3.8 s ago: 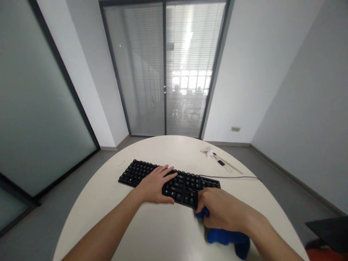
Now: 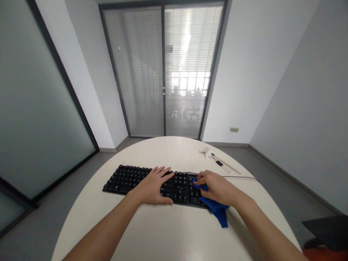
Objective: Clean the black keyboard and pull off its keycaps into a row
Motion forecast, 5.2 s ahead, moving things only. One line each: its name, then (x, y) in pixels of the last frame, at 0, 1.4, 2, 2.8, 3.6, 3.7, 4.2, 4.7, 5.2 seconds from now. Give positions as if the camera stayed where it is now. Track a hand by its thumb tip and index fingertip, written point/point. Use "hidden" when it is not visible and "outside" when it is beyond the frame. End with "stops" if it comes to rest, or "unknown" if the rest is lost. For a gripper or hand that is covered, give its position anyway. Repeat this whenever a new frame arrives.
black wired keyboard: hidden (159, 186) (159, 186) hidden hidden (159, 185) (160, 186) (161, 186) (170, 188)
blue cleaning cloth: (212, 202) (221, 213) (221, 199) (234, 227) (224, 221) (222, 220) (213, 194) (202, 187) (224, 201)
right hand: (202, 190)/(195, 188) (212, 198)/(207, 201) (212, 186)/(205, 185) (223, 214)/(214, 214) unknown

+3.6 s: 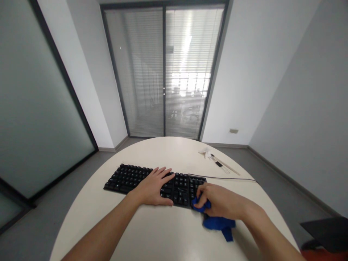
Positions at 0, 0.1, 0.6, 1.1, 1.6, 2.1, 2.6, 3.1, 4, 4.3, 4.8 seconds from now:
black wired keyboard: hidden (158, 186) (159, 186) (160, 186) (169, 189) (171, 189) (182, 192) (184, 193) stops
blue cleaning cloth: (223, 222) (221, 221) (212, 195) (201, 188) (224, 202) (192, 182) (206, 185) (212, 189) (186, 182) (193, 187) (187, 187)

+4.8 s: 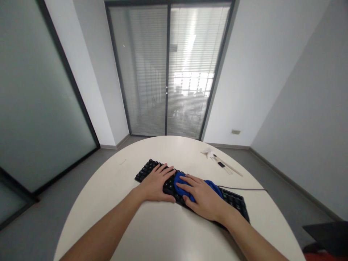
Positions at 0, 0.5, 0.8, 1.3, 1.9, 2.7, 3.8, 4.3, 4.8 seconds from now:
blue cleaning cloth: (190, 186) (188, 193) (190, 187) (185, 190) (184, 196) (182, 178) (200, 166) (208, 140) (203, 149)
right hand: (186, 197)/(176, 185) (191, 203)/(179, 199) (194, 189)/(186, 185) (186, 190)/(180, 179) (187, 207)/(180, 200) (184, 178)/(181, 174) (196, 160)/(196, 156) (207, 140)/(209, 134) (201, 151)/(204, 144)

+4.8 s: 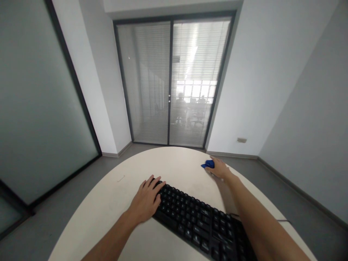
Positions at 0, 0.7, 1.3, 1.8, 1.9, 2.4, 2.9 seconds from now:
black wired keyboard: (190, 217) (194, 231) (200, 194) (203, 182) (204, 181) (204, 178) (209, 182)
blue cleaning cloth: (209, 165) (219, 172) stops
left hand: (157, 194)/(166, 183) (162, 190)/(166, 183) (165, 192)/(163, 182) (165, 193)/(163, 183) (165, 194)/(164, 184) (169, 199)/(166, 187) (173, 207)/(172, 191)
right hand: (207, 166)/(209, 157) outside/(206, 221) (206, 215)/(209, 190) (203, 193)/(211, 179) (203, 192)/(211, 178) (204, 189)/(212, 177) (177, 209)/(179, 191)

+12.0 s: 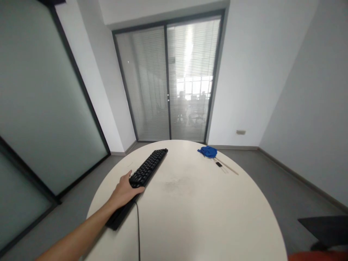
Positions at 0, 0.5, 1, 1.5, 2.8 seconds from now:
black wired keyboard: (140, 179) (139, 171) (136, 167) stops
blue cleaning cloth: (208, 152) (208, 152) (208, 152) (208, 152) (160, 161)
small wooden-handled brush: (226, 166) (226, 166) (226, 166) hidden (168, 181)
black wire keycap puller: (220, 165) (220, 165) (220, 165) hidden (159, 177)
left hand: (142, 187)/(131, 171) (145, 175)/(134, 161) (150, 172)/(145, 161) (177, 200)/(178, 182) (163, 174)/(158, 162)

